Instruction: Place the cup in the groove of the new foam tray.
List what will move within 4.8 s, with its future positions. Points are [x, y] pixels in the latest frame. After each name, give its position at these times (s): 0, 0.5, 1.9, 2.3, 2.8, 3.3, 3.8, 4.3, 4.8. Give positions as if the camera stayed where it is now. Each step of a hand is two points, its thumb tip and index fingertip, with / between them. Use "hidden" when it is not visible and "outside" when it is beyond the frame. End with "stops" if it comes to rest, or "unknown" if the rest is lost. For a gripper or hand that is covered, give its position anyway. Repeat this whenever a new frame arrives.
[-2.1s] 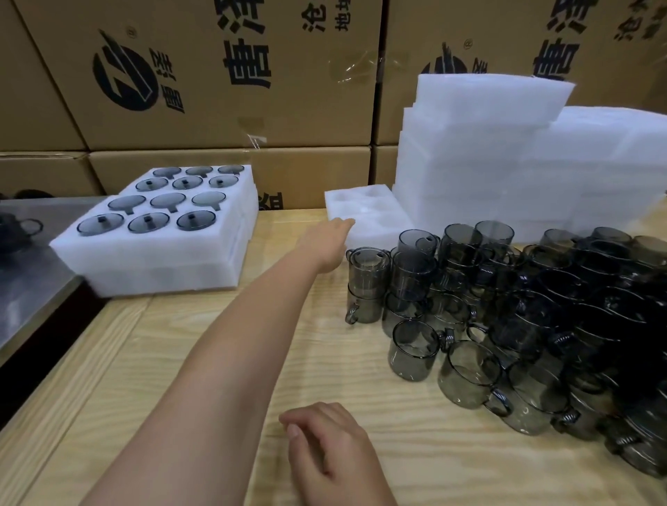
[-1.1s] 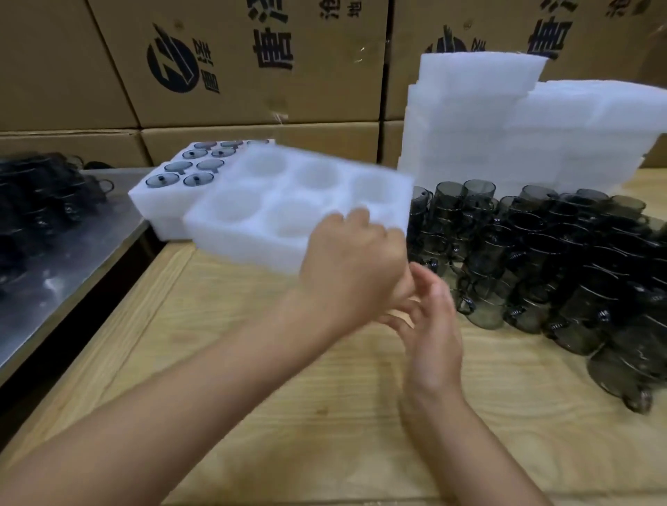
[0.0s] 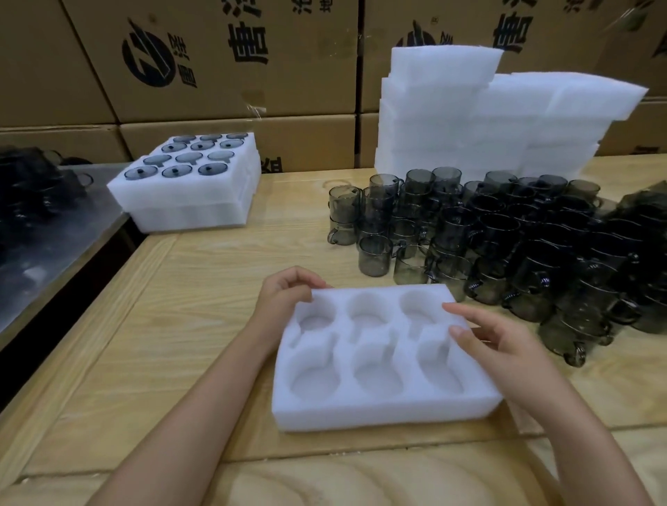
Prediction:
white six-slot foam tray: [380, 355] [417, 350] [419, 350] [420, 350] [419, 350] [428, 351] [429, 352] [423, 350] [421, 349]
smoky glass cup: [589, 297] [589, 297] [550, 279] [541, 275] [364, 282] [351, 299] stops
smoky glass cup: [542, 269] [542, 269] [542, 269] [542, 269] [542, 269] [542, 269] [542, 269] [542, 269] [561, 274]
left hand: [308, 304]/[321, 290] [340, 290]/[349, 281] [339, 283]/[349, 279] [337, 283]/[349, 278] [342, 261]/[356, 274] [333, 253]/[363, 273] [356, 289]/[360, 260] [345, 301]/[358, 271] [344, 301]/[357, 273]
right hand: [446, 328]/[436, 306] [536, 281]/[559, 256] [524, 267]/[524, 265] [518, 265]/[514, 265] [365, 278]/[371, 281] [327, 302]/[327, 267] [329, 320]/[343, 273] [549, 271]/[585, 249] [554, 287]/[561, 281]

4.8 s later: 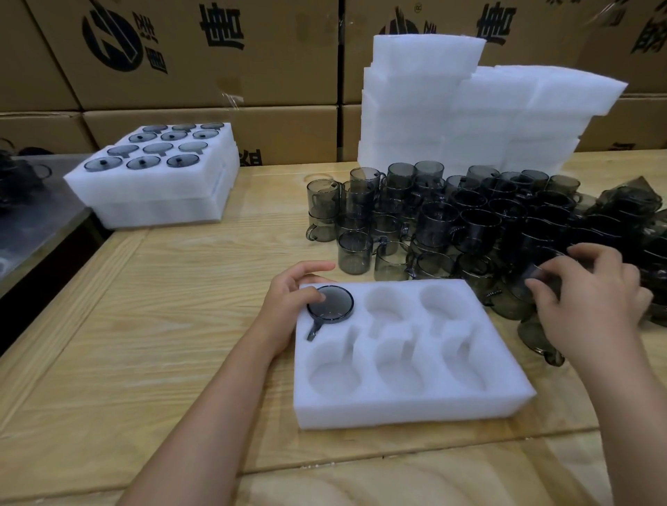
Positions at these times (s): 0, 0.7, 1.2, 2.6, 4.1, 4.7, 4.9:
white six-slot foam tray: [400, 349] [399, 352] [397, 351] [397, 352] [380, 349] stops
smoky glass cup: [542, 273] [391, 280] [392, 277] [369, 295] stops
smoky glass cup: [542, 336] [542, 336] [542, 336] [542, 336] [531, 313] [422, 285] [421, 286]
left hand: [321, 301]/[335, 270] [320, 300]/[334, 269] [320, 300]/[334, 268] [319, 301]/[333, 277] [305, 283]/[319, 268] [302, 288]/[318, 269] [303, 289]/[318, 270]
right hand: [535, 284]/[542, 278] [366, 269]/[383, 277] [367, 265]/[392, 243] [383, 286]/[394, 251] [530, 311]/[536, 323] [406, 282]/[424, 298] [407, 292]/[427, 306]

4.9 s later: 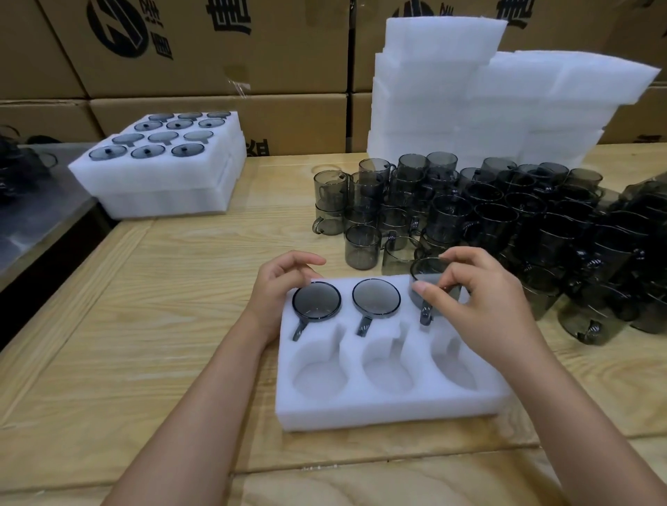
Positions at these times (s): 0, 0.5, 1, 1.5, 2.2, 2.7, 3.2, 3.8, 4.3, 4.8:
white six-slot foam tray: [389, 348] [389, 348] [390, 348] [390, 348] [384, 346] [374, 344] stops
smoky glass cup: [434, 287] [434, 294] [416, 292] stops
smoky glass cup: [491, 225] [491, 225] [491, 225] [491, 225] [491, 233] [473, 326] [447, 327] [445, 340] [434, 352] [441, 359]
left hand: [307, 284]/[324, 265] [309, 282]/[324, 262] [422, 314]/[426, 273] [296, 236]/[309, 219] [313, 286]/[316, 290] [306, 282]/[310, 284] stops
right hand: [416, 290]/[437, 306] [413, 307]/[428, 290] [430, 306]/[437, 246] [504, 239]/[512, 219] [487, 229]/[492, 224] [465, 300]/[477, 305] [429, 305]/[447, 322] [415, 326]/[433, 264] [392, 343]/[422, 267] [395, 295]/[402, 240]

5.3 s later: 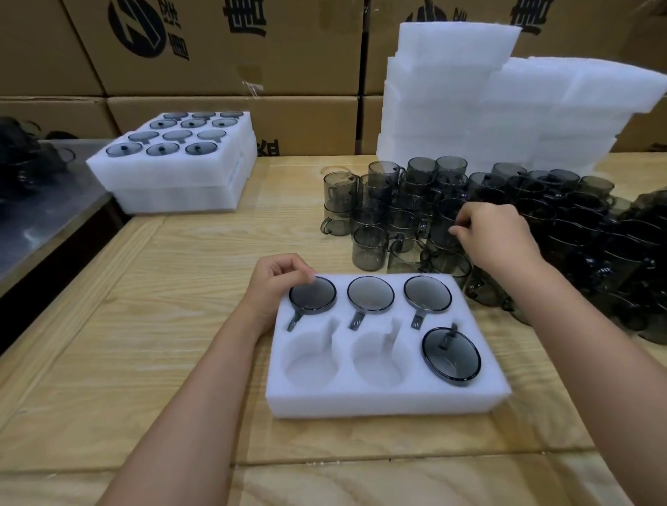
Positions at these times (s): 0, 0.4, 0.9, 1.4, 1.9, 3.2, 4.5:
smoky glass cup: [448, 223] [418, 271] [394, 339] [382, 346] [380, 350] [377, 355] [377, 355]
smoky glass cup: [340, 190] [340, 190] [340, 190] [340, 190] [340, 190] [340, 190] [319, 325]
right hand: [453, 223]/[459, 222] [442, 297]/[438, 297] [409, 365]/[409, 361] [391, 375]/[393, 374] [361, 379]/[370, 340] [386, 288]/[390, 266] [340, 338]/[333, 339]

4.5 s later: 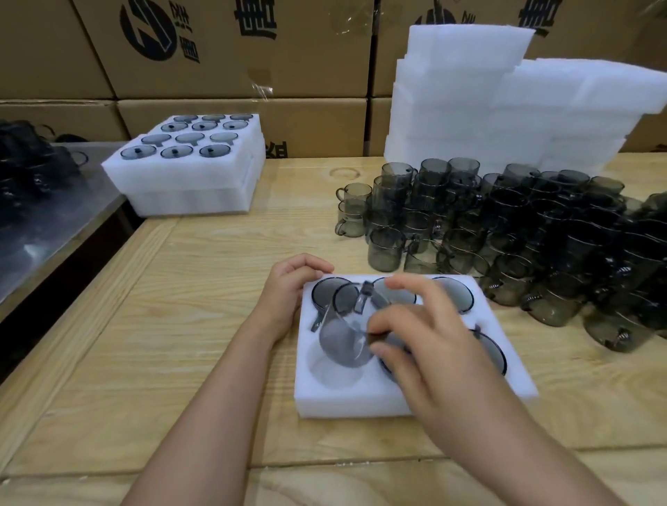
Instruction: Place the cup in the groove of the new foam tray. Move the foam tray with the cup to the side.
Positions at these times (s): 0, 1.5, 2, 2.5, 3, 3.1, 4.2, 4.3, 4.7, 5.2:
white six-slot foam tray: [406, 343] [407, 345] [403, 347] [274, 314] [175, 247] [166, 240] [169, 228] stops
white six-slot foam tray: [468, 47] [468, 47] [468, 47] [468, 47] [468, 47] [468, 47] [468, 47] [468, 47] [463, 39] [442, 1]
smoky glass cup: [351, 326] [331, 364] [118, 228] stops
left hand: [324, 278]/[331, 274] [337, 278]/[324, 271] [371, 284]/[337, 254] [308, 372]/[341, 277] [198, 274]/[224, 217] [184, 262]/[214, 211] [330, 268]/[323, 248] [332, 265]/[323, 244] [334, 261]/[320, 238] [326, 254]/[311, 231]
right hand: [372, 339]/[364, 339] [359, 309]/[360, 264] [475, 344]/[471, 326] [365, 314]/[366, 284] [328, 317]/[320, 297] [327, 316]/[319, 298] [358, 264]/[340, 253] [385, 171]/[376, 149] [448, 51]/[476, 6] [450, 12]/[485, 13]

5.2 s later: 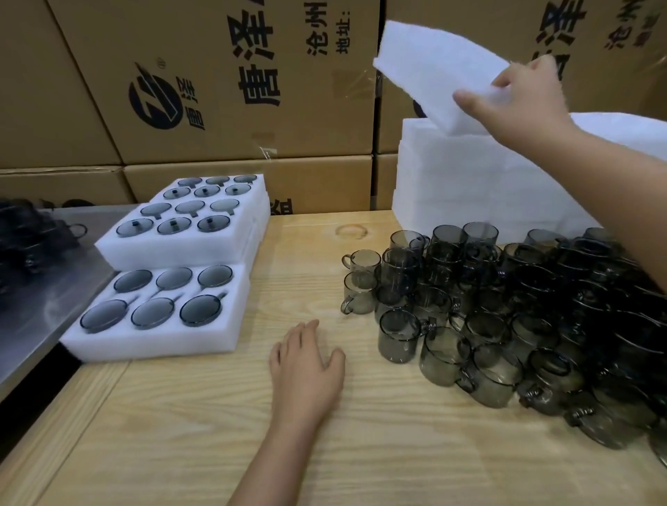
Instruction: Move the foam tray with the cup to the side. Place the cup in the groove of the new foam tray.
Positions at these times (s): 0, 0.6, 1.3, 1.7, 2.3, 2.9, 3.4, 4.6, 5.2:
white six-slot foam tray: [448, 78] [359, 463] [356, 441] [358, 440] [357, 436] [359, 441] [358, 438] [368, 433] [370, 437]
smoky glass cup: [486, 332] [486, 332] [486, 350] [469, 346] [425, 367] [413, 379] [407, 389] [432, 413] [432, 413]
smoky glass cup: [399, 335] [399, 335] [399, 335] [399, 335] [399, 335] [399, 335] [399, 335] [359, 359] [357, 381]
left hand: [331, 340]/[314, 311] [238, 330]/[268, 324] [277, 383]/[296, 347] [275, 384]/[295, 349] [272, 374]/[293, 351] [275, 383]/[294, 351] [277, 372]/[296, 349] [281, 370]/[299, 347] [283, 371]/[301, 348]
right hand: [459, 91]/[495, 87] outside [480, 367]/[476, 334] [445, 352]/[435, 349] [412, 365]/[427, 356] [378, 380]/[394, 343] [379, 395]/[385, 336] [332, 331]/[354, 310] [327, 365]/[344, 343]

